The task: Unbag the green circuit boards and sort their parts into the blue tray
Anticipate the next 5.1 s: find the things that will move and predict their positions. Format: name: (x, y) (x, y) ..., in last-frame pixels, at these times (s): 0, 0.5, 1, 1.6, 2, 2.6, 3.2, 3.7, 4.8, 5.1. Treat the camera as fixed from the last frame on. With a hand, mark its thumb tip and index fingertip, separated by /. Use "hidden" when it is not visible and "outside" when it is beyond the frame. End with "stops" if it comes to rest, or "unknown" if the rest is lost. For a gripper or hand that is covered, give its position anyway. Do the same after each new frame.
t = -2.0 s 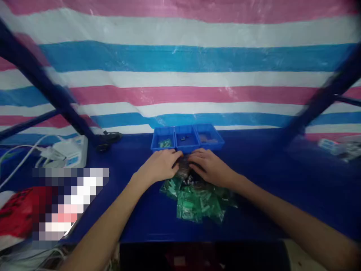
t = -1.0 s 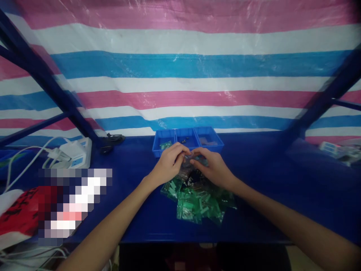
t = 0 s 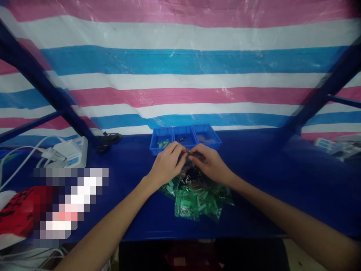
small clear plastic parts bag: (188, 157) (189, 153) (195, 144) hidden hidden hidden hidden hidden hidden hidden
right hand: (190, 157)/(191, 158) (191, 155)/(195, 158) (202, 143)/(197, 140) (198, 153)/(194, 153) (195, 169)/(195, 172) (195, 174)/(191, 174) (192, 173)/(189, 174) (193, 160)/(192, 160) (191, 157)/(188, 156) (189, 158)/(188, 155)

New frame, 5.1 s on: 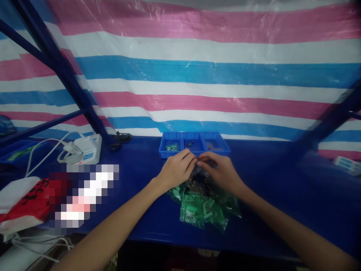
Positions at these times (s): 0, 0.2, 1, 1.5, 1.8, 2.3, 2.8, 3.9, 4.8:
small clear plastic parts bag: (197, 163) (198, 163) (200, 155) hidden hidden hidden hidden hidden hidden
small clear plastic parts bag: hidden hidden hidden hidden hidden (197, 164) (198, 157) (199, 157) (212, 146)
left hand: (195, 161)/(196, 162) (195, 164)/(196, 163) (194, 160)/(193, 160) (192, 167)/(190, 163) (192, 167)/(193, 165) (193, 161)/(196, 160) (191, 163)/(197, 156) (195, 163)/(201, 156) (195, 170)/(193, 161)
right hand: (199, 163)/(197, 160) (198, 163)/(198, 161) (201, 151)/(200, 152) (201, 164)/(198, 165) (202, 163)/(197, 163) (203, 165)/(196, 162) (202, 159)/(201, 153) (200, 161)/(203, 166) (215, 148)/(211, 144)

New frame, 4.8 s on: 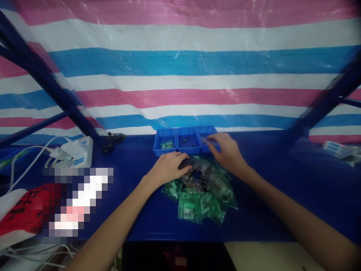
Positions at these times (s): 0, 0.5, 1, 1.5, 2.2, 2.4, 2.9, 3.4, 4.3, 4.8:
small clear plastic parts bag: hidden hidden (190, 161) (193, 153) (192, 154) (205, 139) hidden hidden hidden hidden
left hand: (190, 167)/(188, 159) (185, 162)/(185, 163) (186, 155)/(190, 154) (188, 160)/(193, 152) (189, 158)/(192, 148) (187, 156)/(190, 145) (191, 165)/(191, 162) (188, 161)/(192, 159) (188, 158)/(192, 155) (187, 157)/(190, 149)
right hand: (209, 144)/(205, 140) (195, 164)/(192, 162) (195, 161)/(194, 162) (197, 153)/(198, 156) (198, 155)/(196, 157) (212, 140)/(209, 137) (202, 158)/(195, 157) (200, 156)/(196, 158) (196, 155)/(195, 150) (194, 158)/(194, 163)

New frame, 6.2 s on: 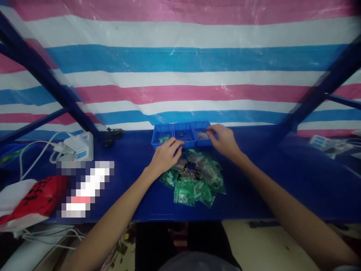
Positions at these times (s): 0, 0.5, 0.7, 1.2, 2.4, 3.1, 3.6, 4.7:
small clear plastic parts bag: hidden hidden hidden hidden (189, 153) (189, 151) (190, 152) (187, 136)
left hand: (181, 148)/(185, 144) (181, 149)/(185, 145) (181, 149)/(185, 146) (181, 149)/(184, 146) (187, 153)/(186, 154) (188, 154)/(188, 152) (187, 153)/(191, 147) (177, 146)/(181, 137)
right hand: (207, 134)/(204, 131) (192, 161)/(190, 164) (192, 165)/(191, 165) (190, 162)/(188, 164) (190, 150)/(188, 152) (190, 151)/(187, 150) (189, 149)/(189, 153) (188, 134)/(186, 134)

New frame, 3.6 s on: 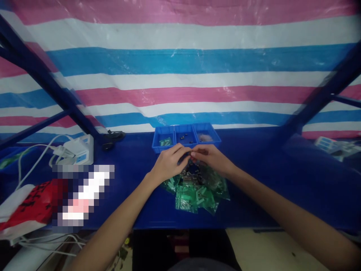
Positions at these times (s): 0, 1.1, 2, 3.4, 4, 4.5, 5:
small clear plastic parts bag: (192, 155) (189, 139) hidden hidden hidden hidden hidden
small clear plastic parts bag: hidden hidden (189, 158) (190, 152) (193, 152) (191, 151) (188, 147)
left hand: (189, 156)/(193, 151) (179, 149)/(182, 140) (185, 157)/(188, 155) (188, 152)/(196, 147) (192, 155)/(196, 149) (189, 152)/(193, 148) (186, 151)/(187, 144)
right hand: (191, 153)/(191, 157) (190, 137)/(188, 136) (194, 161)/(193, 161) (191, 153)/(191, 159) (194, 149)/(190, 155) (192, 153)/(191, 155) (190, 147)/(189, 148)

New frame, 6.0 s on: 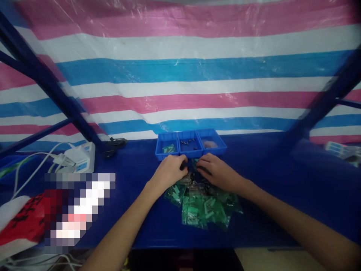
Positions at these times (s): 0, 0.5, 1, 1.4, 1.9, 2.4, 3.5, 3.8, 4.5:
small clear plastic parts bag: hidden (193, 160) (197, 162) (196, 159) (198, 164) (200, 167) (195, 155) (198, 156) hidden
left hand: (186, 168)/(187, 165) (186, 160)/(192, 156) (195, 162)/(199, 156) (197, 163)/(196, 154) (196, 166)/(198, 159) (199, 167)/(199, 167) (193, 162)/(195, 157) (193, 160)/(197, 154) (191, 170)/(191, 169)
right hand: (198, 169)/(196, 171) (199, 164)/(195, 156) (200, 162)/(198, 165) (200, 163)/(198, 163) (200, 164)/(199, 167) (201, 162)/(200, 165) (198, 165)/(197, 149) (203, 156)/(203, 159) (199, 168)/(196, 168)

